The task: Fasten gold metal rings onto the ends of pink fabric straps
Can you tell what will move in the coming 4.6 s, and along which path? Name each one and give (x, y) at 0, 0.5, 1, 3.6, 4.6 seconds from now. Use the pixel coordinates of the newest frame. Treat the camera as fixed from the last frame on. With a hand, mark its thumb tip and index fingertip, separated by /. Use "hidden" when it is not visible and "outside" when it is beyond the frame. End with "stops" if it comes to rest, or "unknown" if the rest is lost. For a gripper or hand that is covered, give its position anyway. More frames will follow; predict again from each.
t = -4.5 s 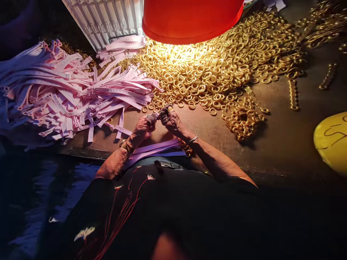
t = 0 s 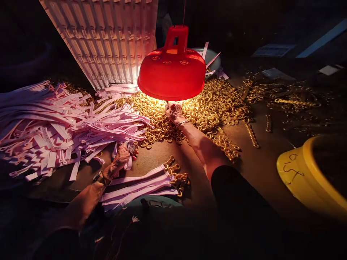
pink fabric strap: (129, 155) hidden hidden (150, 155) (155, 191)
gold metal ring: hidden (166, 107) (154, 144) (155, 149) hidden

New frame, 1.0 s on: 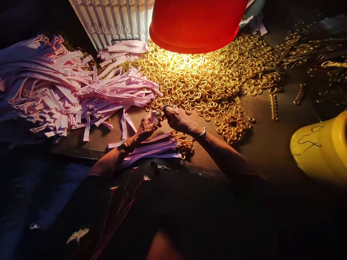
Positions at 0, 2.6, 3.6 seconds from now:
pink fabric strap: hidden (158, 122) (163, 150)
right hand: (170, 118)/(165, 118) (164, 114)/(164, 117) unknown

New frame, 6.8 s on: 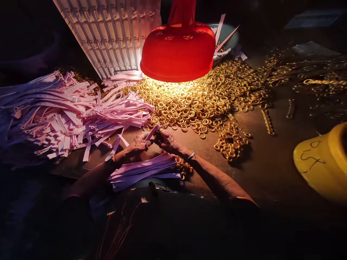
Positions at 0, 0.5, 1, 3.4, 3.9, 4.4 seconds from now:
pink fabric strap: (151, 134) (142, 129) (150, 128) hidden (151, 146) (157, 143)
gold metal ring: hidden hidden (171, 91) (168, 128) (165, 131) hidden
left hand: (155, 144)/(151, 141) (153, 135)/(149, 136) (157, 130)/(154, 128) unknown
right hand: (156, 140)/(156, 139) (169, 97)/(167, 98) (169, 92)/(167, 95) (166, 124)/(170, 127) (163, 124)/(163, 128) unknown

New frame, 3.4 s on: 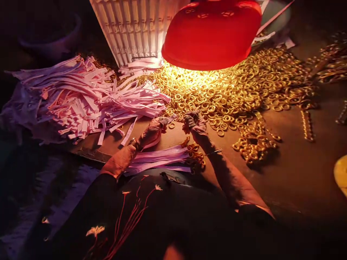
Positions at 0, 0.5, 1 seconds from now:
pink fabric strap: hidden (165, 138) (172, 135)
right hand: (184, 117)/(187, 120) (180, 116)/(179, 121) unknown

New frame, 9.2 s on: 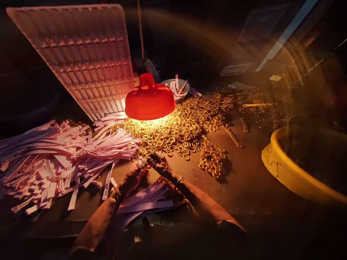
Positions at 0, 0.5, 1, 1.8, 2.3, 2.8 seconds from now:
pink fabric strap: hidden (144, 161) (146, 168) (148, 187) (147, 192) (149, 188)
gold metal ring: (148, 159) (153, 156) (152, 162) (156, 182) (152, 184) (156, 180)
right hand: (149, 155)/(152, 162) (150, 150)/(150, 153) (147, 155)/(152, 160) (148, 189)/(153, 184) (145, 193)/(154, 189) (152, 186)/(156, 185)

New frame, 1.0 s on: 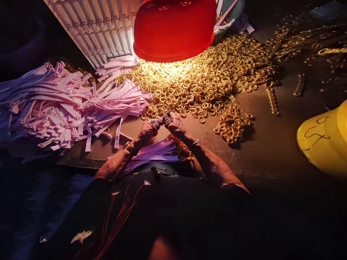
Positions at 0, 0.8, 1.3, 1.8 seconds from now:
pink fabric strap: (156, 126) (157, 143) (157, 147) (158, 144)
gold metal ring: (163, 120) (166, 140) (162, 140) (165, 138)
left hand: (166, 120)/(158, 124) (168, 139)/(156, 142) (164, 142)/(157, 143) (167, 140)/(159, 142)
right hand: (159, 113)/(164, 118) (157, 144)/(162, 141) (154, 147)/(163, 145) (161, 143)/(165, 142)

